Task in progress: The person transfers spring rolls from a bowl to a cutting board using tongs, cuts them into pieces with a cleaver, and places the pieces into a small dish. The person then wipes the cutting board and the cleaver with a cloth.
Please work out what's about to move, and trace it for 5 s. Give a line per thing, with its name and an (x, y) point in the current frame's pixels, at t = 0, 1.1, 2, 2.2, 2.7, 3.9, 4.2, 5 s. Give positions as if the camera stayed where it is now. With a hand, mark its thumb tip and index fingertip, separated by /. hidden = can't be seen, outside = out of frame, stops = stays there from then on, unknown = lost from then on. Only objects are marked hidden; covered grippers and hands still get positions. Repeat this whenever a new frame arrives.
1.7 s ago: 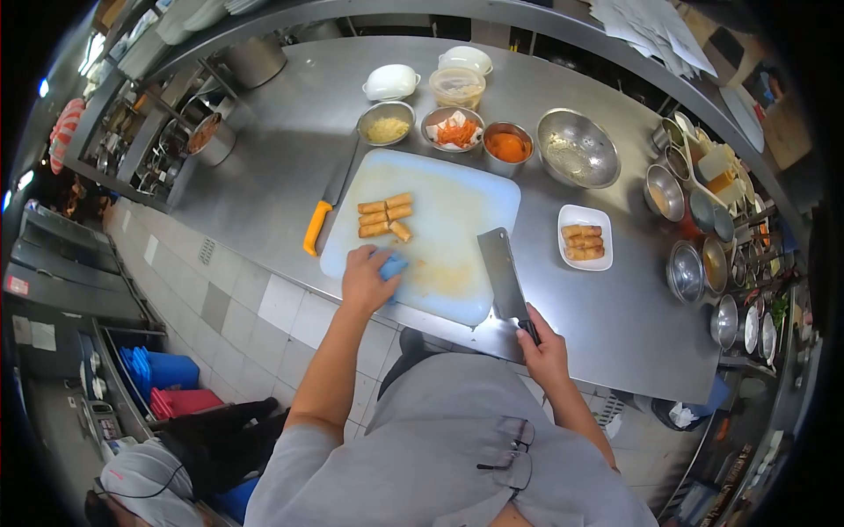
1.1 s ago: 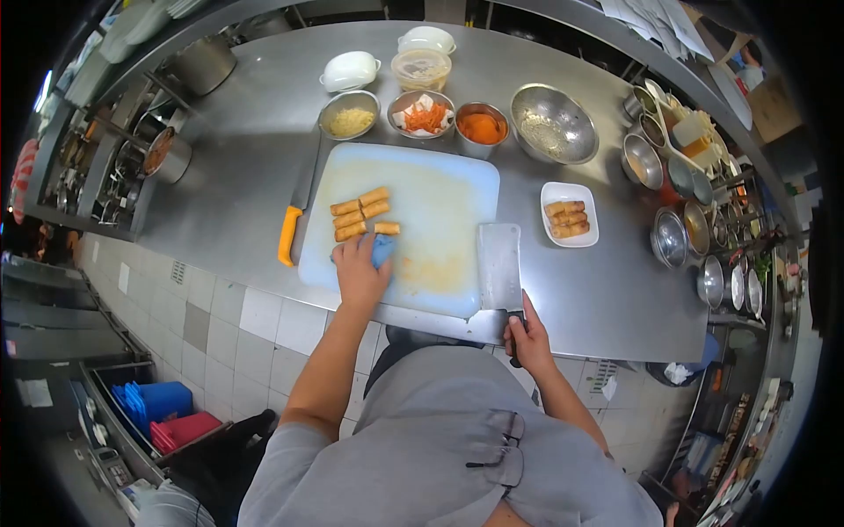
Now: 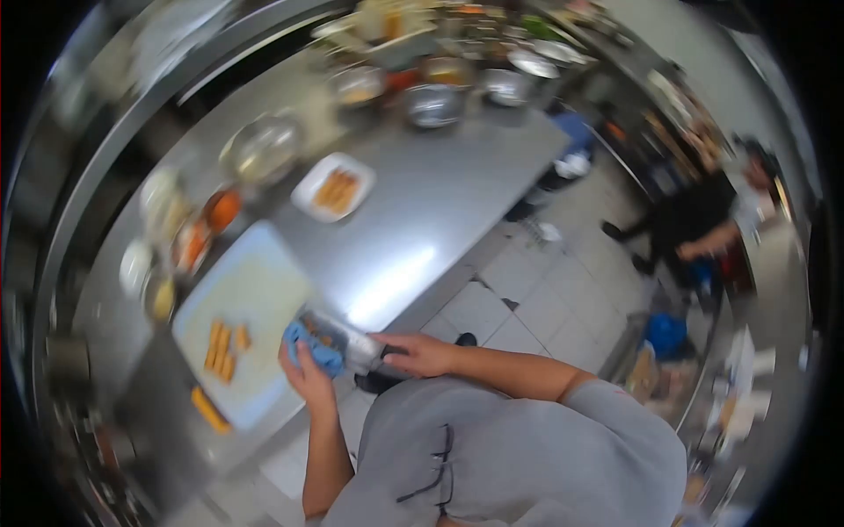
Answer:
steel cleaver with black handle: (346, 339) (636, 160) (624, 131) (632, 144) (627, 176) (420, 267) (288, 326) (255, 346)
blue cloth: (314, 349) (605, 132) (633, 165) (591, 148) (571, 138) (389, 256) stops
bunch of cut spring roll pieces: (224, 349) hidden hidden hidden hidden (222, 340) (227, 334) (235, 321)
left hand: (302, 338)/(292, 331) (618, 132)/(620, 116) (634, 143)/(637, 137) (606, 136)/(603, 132) (591, 126)/(592, 119) (245, 337)/(230, 337) (232, 348)/(215, 339) (241, 323)/(219, 306)
right hand: (388, 357)/(372, 330) (640, 181)/(643, 172) (643, 158)/(644, 154) (648, 166)/(649, 163) (639, 203)/(638, 201) (451, 312)/(453, 305) (335, 359)/(331, 341) (282, 366)/(276, 340)

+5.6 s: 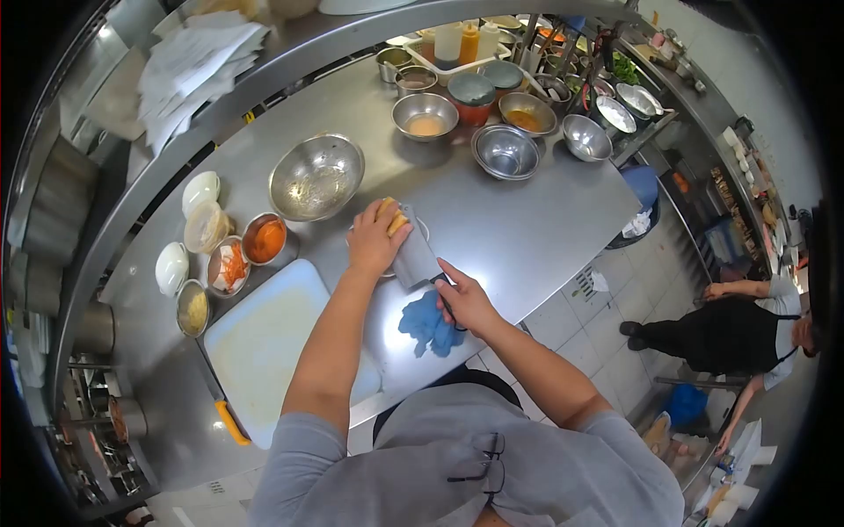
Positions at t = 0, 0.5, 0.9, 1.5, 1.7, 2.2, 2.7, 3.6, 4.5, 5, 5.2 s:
steel cleaver with black handle: (414, 253) (546, 284) (579, 388) (634, 446) (654, 465) (636, 518) (657, 515) (654, 491) (589, 448) (607, 415) (612, 384)
blue cloth: (430, 324) (430, 324) (430, 324) (430, 324) (430, 324) (430, 324) (430, 324) (430, 324) (430, 324) (445, 296) (423, 270)
white square dish: (392, 257) (390, 238) (404, 238) (663, 340) (700, 401) (716, 458) (734, 451) (742, 447) hidden hidden hidden
bunch of cut spring roll pieces: (393, 217) (387, 235) (407, 238) (660, 336) (698, 398) (716, 458) (735, 451) (742, 447) hidden hidden hidden
left hand: (409, 227)/(396, 202) (359, 214)/(351, 210) (380, 244)/(384, 245) (636, 324)/(633, 326) (684, 384)/(680, 386) (711, 442)/(707, 444) (728, 441)/(723, 444) (569, 413)/(560, 404) (480, 409)/(468, 389) (464, 311)/(452, 294) (446, 283)/(433, 266)
right hand: (438, 281)/(440, 258) (564, 328)/(561, 310) (574, 424)/(575, 411) (621, 469)/(623, 459) (641, 485)/(643, 476) (625, 526)/(623, 523) (654, 518)/(646, 521) (648, 506)/(649, 500) (596, 469)/(602, 453) (606, 441)/(610, 429) (615, 412)/(617, 400)

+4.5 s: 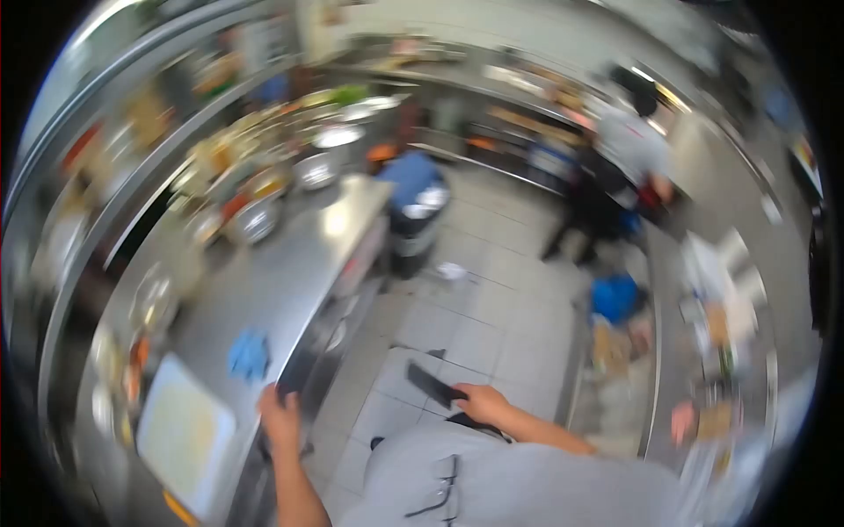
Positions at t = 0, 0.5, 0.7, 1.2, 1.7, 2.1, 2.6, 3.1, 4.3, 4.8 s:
steel cleaver with black handle: (431, 386) (417, 347) (400, 321) (416, 311) (372, 341) (344, 382) (329, 394) (342, 367) (211, 426) (211, 445)
blue cloth: (249, 354) (248, 333) (233, 325) (222, 320) (256, 350) (147, 467) (136, 433) (187, 433) (191, 461) (205, 481)
left hand: (292, 395)/(274, 382) (255, 333)/(242, 326) (242, 324)/(230, 317) (231, 317)/(219, 313) (252, 360)/(244, 346) (148, 461)/(143, 460) (138, 432)/(133, 430) (178, 439)/(169, 426) (195, 462)/(178, 459) (194, 480)/(187, 479)
right hand: (458, 400)/(456, 384) (433, 369)/(437, 358) (420, 340)/(422, 331) (429, 328)/(434, 323) (397, 350)/(395, 340) (364, 394)/(367, 386) (350, 423)/(357, 409) (357, 400)/(367, 386) (238, 434)/(228, 416) (237, 446)/(229, 433)

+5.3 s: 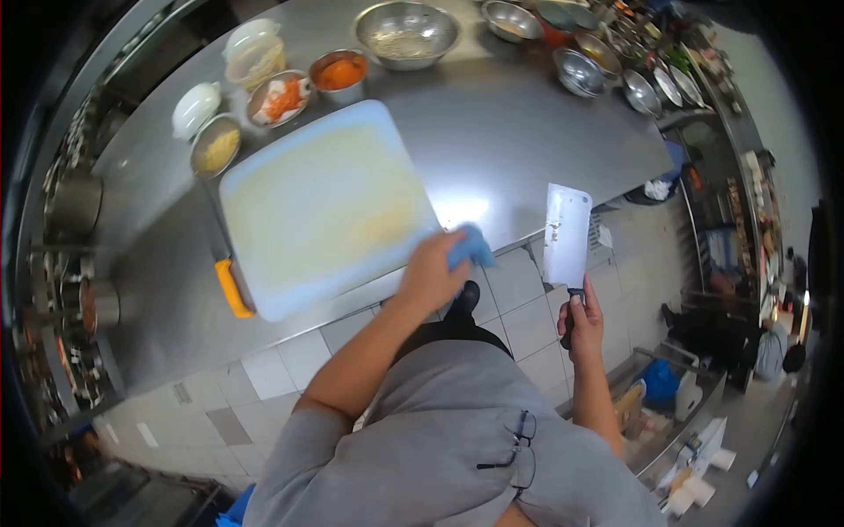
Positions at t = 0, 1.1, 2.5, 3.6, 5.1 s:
steel cleaver with black handle: (567, 240) (657, 250) (731, 218) (652, 242) (348, 220)
blue cloth: (470, 248) (503, 231) (739, 208) (560, 375) (257, 300)
left hand: (459, 257)/(454, 228) (508, 245)/(501, 223) (737, 208)/(738, 199) (563, 375)/(553, 378) (256, 296)/(244, 308)
right hand: (569, 295)/(578, 272) (654, 293)/(651, 282) (733, 243)/(732, 228) (663, 266)/(654, 243) (419, 225)/(385, 224)

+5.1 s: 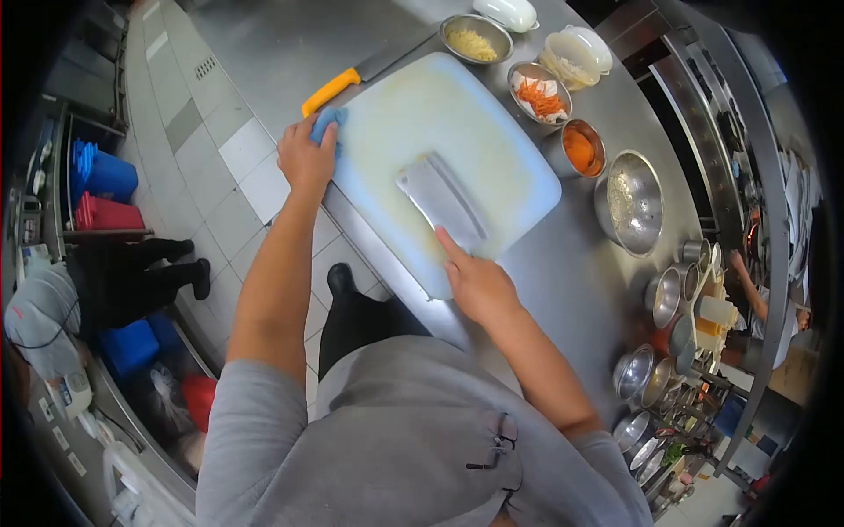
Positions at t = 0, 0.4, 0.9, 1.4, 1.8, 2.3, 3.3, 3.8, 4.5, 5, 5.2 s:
steel cleaver with black handle: (443, 204) (418, 199) (403, 195) (399, 189) (462, 278) (490, 287) (534, 244) (537, 217) (548, 206) (548, 206) (516, 144)
right hand: (457, 279)/(449, 243) (431, 272)/(422, 237) (414, 273)/(406, 232) (403, 265)/(400, 221) (463, 339)/(453, 294) (499, 346)/(482, 298) (553, 304)/(525, 260) (558, 279)/(531, 234) (577, 262)/(546, 220) (572, 265)/(543, 220) (548, 207)/(518, 160)

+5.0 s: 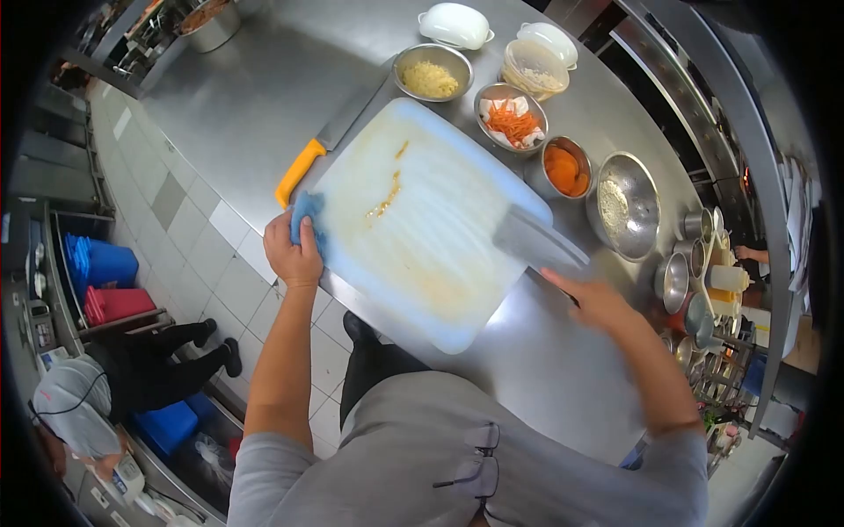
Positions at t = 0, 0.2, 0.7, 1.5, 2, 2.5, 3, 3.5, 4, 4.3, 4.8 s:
steel cleaver with black handle: (541, 245) (497, 191) (507, 236) (405, 251) (384, 249) (356, 272) (357, 237) (381, 261) (388, 286) (392, 283) (463, 263)
right hand: (573, 298)/(537, 262) (540, 249)/(501, 208) (547, 298)/(511, 258) (425, 332)/(409, 278) (389, 326)/(385, 267) (354, 347)/(355, 291) (353, 312)/(358, 255) (375, 331)/(377, 273) (387, 358)/(382, 298) (392, 356)/(388, 296) (443, 338)/(456, 280)

